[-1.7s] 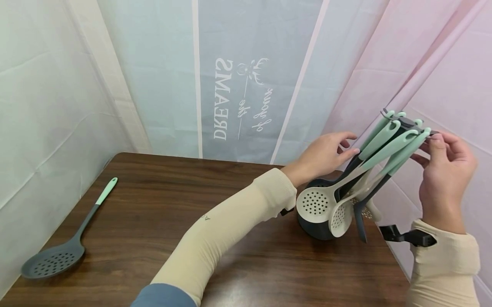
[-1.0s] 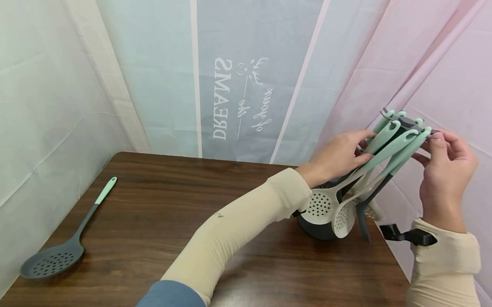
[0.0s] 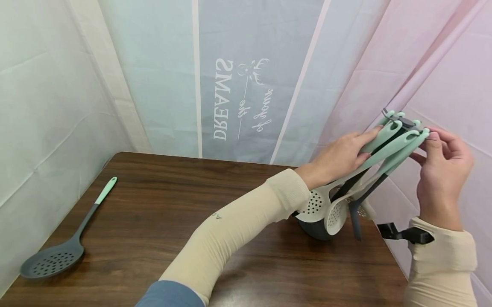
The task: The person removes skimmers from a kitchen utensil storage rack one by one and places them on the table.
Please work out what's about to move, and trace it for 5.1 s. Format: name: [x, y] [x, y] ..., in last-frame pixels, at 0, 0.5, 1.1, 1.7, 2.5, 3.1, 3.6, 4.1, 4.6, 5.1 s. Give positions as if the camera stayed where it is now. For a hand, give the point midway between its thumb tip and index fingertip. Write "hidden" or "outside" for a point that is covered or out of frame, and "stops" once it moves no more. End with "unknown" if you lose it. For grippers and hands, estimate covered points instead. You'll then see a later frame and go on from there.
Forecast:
dark gray skimmer with mint handle: [356, 159] [355, 159] [353, 154] [352, 154] [351, 156] [347, 165] [345, 164] [345, 160] [339, 178] [344, 179]

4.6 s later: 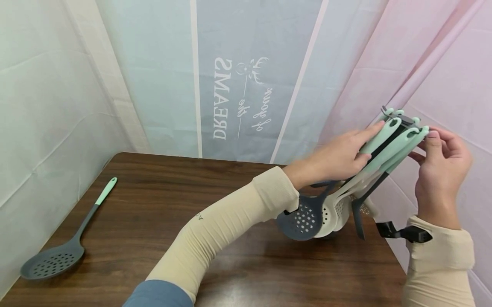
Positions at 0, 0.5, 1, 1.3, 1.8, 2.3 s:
dark gray skimmer with mint handle: [339, 177] [344, 177] [344, 176] [339, 177] [323, 176] [304, 180]
left hand: [386, 137] [388, 133] [389, 131] [386, 133] [366, 130] [344, 134]

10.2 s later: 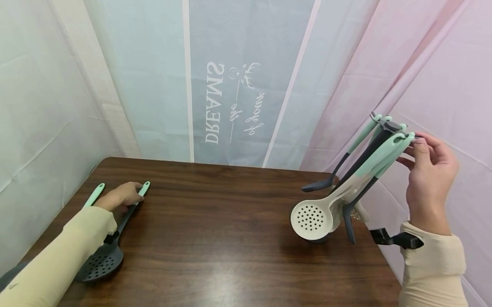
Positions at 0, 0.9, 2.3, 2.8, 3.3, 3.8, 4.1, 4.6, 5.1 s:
right hand: [423, 134] [433, 132] [424, 135] stops

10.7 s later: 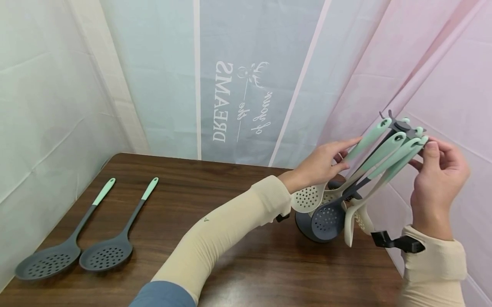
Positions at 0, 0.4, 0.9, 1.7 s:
white skimmer with mint handle: [338, 167] [337, 166] [329, 161] [302, 161]
left hand: [363, 152] [362, 149] [352, 143] [324, 141]

